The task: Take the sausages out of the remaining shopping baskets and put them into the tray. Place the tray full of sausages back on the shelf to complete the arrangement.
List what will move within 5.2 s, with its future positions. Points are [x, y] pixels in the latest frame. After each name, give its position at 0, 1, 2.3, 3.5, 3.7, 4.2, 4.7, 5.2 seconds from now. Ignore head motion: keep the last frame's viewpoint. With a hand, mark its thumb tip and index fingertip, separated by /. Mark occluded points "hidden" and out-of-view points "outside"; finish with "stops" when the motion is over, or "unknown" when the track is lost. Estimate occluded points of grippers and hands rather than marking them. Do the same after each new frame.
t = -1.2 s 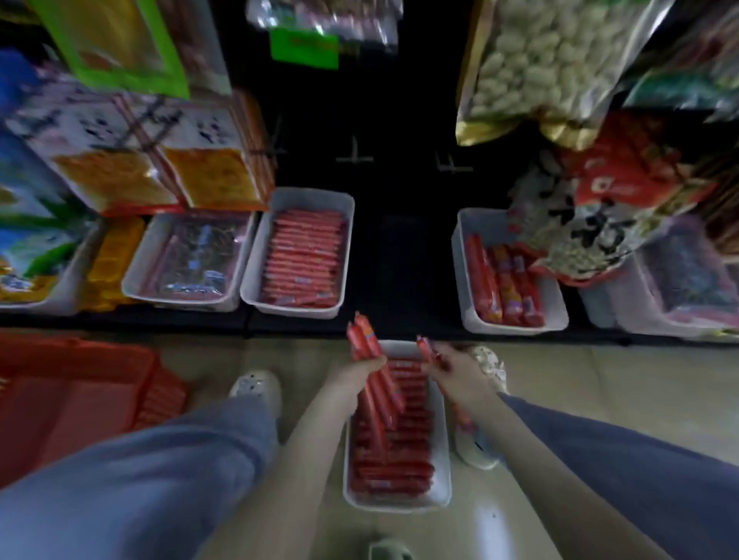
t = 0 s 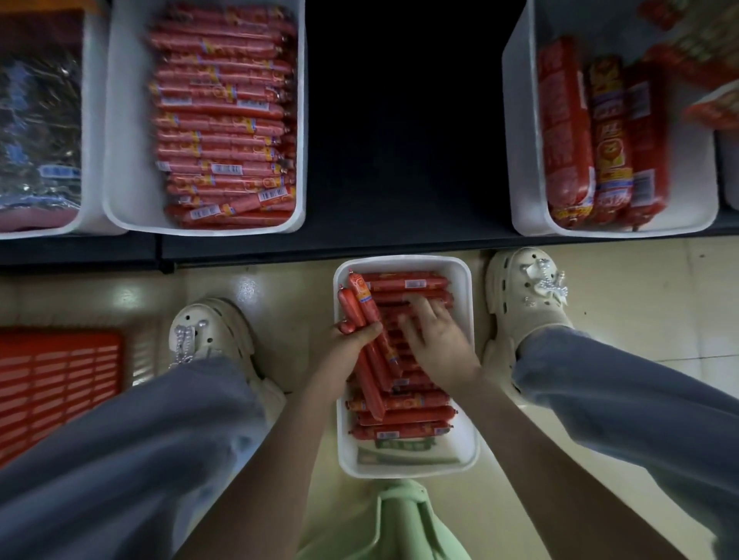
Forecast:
white tray of red sausages: [406, 367] [406, 367] [406, 367] [406, 373] [413, 387] [397, 268] [400, 220] [402, 216]
bunch of red sausages: [368, 341] [325, 327] hidden hidden hidden hidden hidden hidden
left hand: [383, 326]/[379, 325] [326, 301]/[332, 312] [394, 361]/[379, 321] [398, 379]/[368, 343] [400, 385]/[374, 349] [377, 247]/[360, 211] [377, 205]/[360, 196] [381, 320]/[322, 233]
right hand: [402, 318]/[404, 291] [404, 311]/[373, 274] [411, 351]/[406, 306] [422, 379]/[449, 339] [441, 391]/[469, 338] [432, 256]/[459, 216] [402, 282]/[466, 176] [416, 345]/[407, 255]

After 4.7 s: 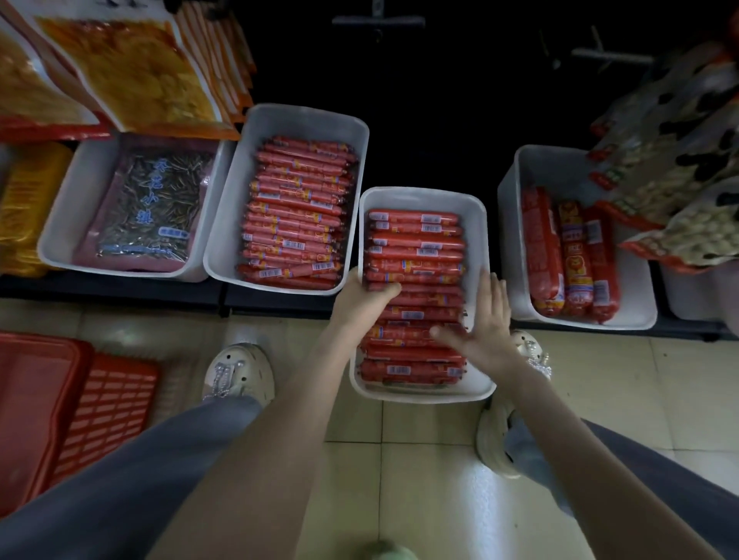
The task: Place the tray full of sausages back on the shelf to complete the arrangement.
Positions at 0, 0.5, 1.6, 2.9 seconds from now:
white tray of red sausages: [421, 296] [424, 293] [431, 217] [443, 224]
left hand: [407, 283]/[391, 275] [403, 370]/[364, 299] [374, 299]/[380, 254] [451, 311]/[461, 301]
right hand: [420, 342]/[472, 271] [424, 400]/[424, 323] [482, 310]/[505, 252] [527, 313]/[566, 268]

